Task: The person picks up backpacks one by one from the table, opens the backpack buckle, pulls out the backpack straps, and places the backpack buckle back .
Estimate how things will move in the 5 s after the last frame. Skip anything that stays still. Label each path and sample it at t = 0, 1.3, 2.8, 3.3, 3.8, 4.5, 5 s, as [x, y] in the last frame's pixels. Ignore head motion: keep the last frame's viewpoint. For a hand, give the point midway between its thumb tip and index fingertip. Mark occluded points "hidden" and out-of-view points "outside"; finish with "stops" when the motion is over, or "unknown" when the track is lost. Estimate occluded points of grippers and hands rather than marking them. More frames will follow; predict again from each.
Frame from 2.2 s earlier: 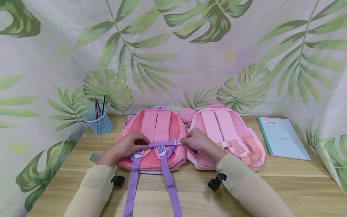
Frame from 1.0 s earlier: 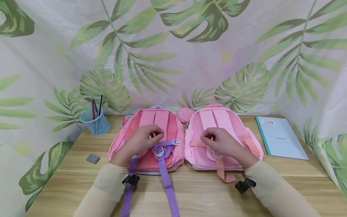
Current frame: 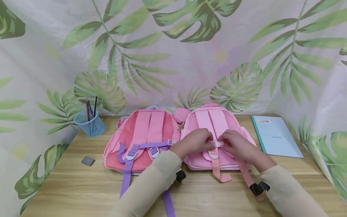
right hand: [213, 144] [216, 141] [221, 143] [221, 142] [212, 142] [212, 142] [213, 135]

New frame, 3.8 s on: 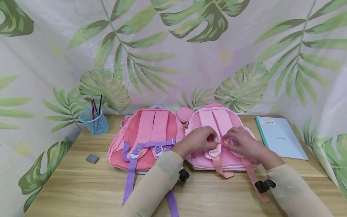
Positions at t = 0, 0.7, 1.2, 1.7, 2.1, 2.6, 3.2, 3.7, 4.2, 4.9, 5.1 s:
left hand: [209, 142] [210, 140] [209, 139] [210, 136] [210, 136] [210, 135] [210, 134] [210, 135] [210, 136] stops
right hand: [216, 143] [216, 143] [217, 135] [218, 132] [217, 134] [214, 133] [218, 133] [215, 133] [214, 136] stops

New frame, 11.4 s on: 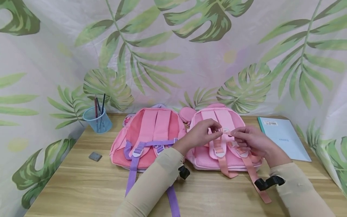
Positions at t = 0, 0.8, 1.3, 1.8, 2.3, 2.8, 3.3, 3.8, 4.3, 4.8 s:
left hand: [214, 131] [215, 133] [214, 133] [215, 134] [214, 140] [215, 141] [213, 143] [215, 134] [216, 130] [215, 129]

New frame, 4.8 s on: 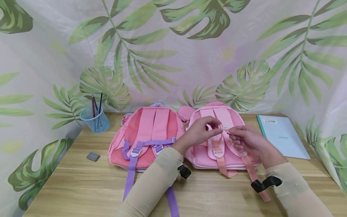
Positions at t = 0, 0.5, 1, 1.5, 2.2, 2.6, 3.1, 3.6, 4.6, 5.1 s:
left hand: [214, 128] [214, 129] [215, 129] [215, 131] [214, 142] [213, 143] [214, 142] [219, 126] stops
right hand: [221, 131] [219, 131] [220, 132] [222, 128] [222, 129] [224, 127] [226, 124] [224, 125] [222, 128] [224, 129]

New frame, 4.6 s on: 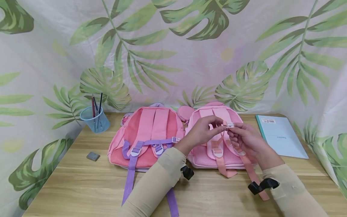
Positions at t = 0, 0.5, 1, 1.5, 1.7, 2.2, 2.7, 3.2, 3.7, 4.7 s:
left hand: [218, 126] [218, 127] [218, 126] [214, 140] [214, 142] stops
right hand: [221, 127] [223, 128] [224, 123] [224, 123] [225, 124] [228, 122] [231, 121] [243, 125] [249, 133] [248, 140]

